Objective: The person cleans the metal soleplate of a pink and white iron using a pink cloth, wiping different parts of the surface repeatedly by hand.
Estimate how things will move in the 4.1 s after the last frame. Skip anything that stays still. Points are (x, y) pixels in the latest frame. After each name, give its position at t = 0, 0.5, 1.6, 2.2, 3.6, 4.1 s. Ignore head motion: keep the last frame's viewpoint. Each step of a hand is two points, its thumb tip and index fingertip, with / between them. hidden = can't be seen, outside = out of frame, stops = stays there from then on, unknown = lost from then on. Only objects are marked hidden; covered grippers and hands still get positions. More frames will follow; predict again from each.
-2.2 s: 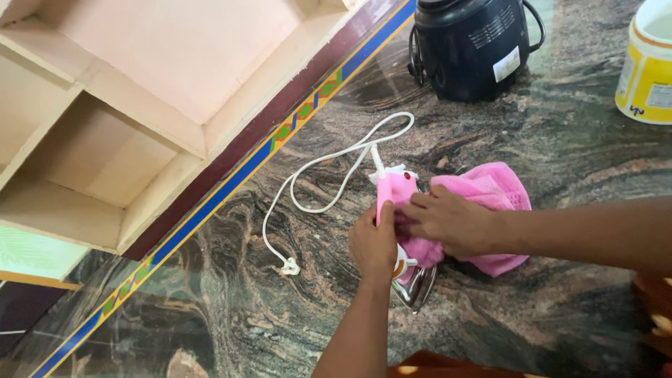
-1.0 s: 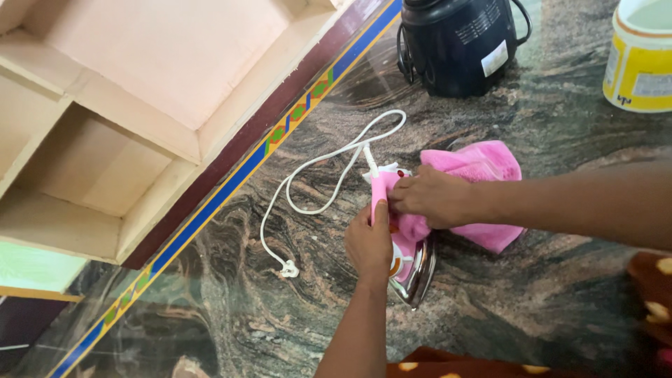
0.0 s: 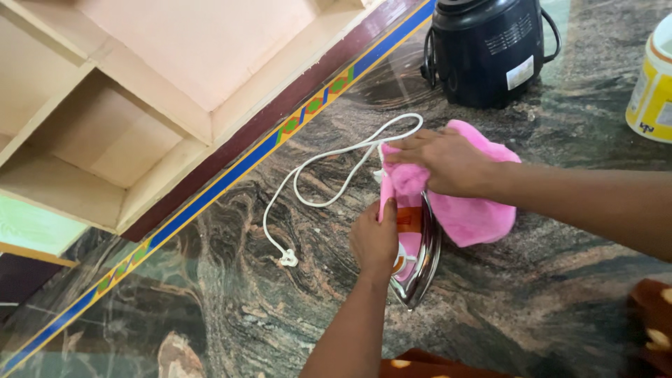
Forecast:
pink cloth: (464, 194) (454, 182) (460, 191) (451, 210) (482, 176) (476, 171)
left hand: (392, 200)/(388, 205) (392, 198)/(386, 203) (371, 196)/(381, 222) (373, 190)/(385, 219) (375, 189)/(386, 216) (375, 187)/(385, 212)
right hand: (425, 186)/(389, 159) (410, 182)/(378, 149) (413, 192)/(381, 177) (418, 196)/(391, 166) (447, 158)/(437, 159) (434, 151)/(422, 152)

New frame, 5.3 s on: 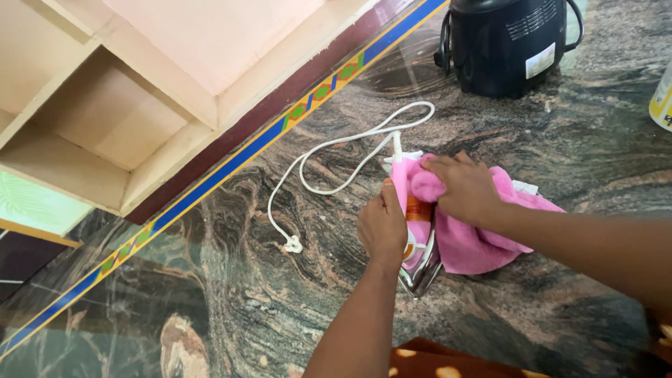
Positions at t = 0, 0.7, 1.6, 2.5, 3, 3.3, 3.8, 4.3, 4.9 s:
pink cloth: (483, 226) (493, 224) (480, 215) (505, 206) (498, 199) (512, 216) (506, 218) (490, 220) (516, 202)
left hand: (387, 180)/(396, 210) (396, 186)/(398, 201) (398, 187)/(398, 199) (395, 184)/(396, 196) (394, 183)/(397, 197) (393, 181)/(395, 194) (392, 180)/(396, 196) (392, 181)/(395, 192) (388, 179)/(391, 194)
right hand: (448, 199)/(426, 165) (454, 204)/(424, 170) (449, 180)/(440, 166) (454, 185)/(433, 172) (456, 175)/(440, 166) (460, 193)/(443, 184) (449, 207)/(415, 188) (435, 213)/(406, 198) (456, 203)/(421, 204)

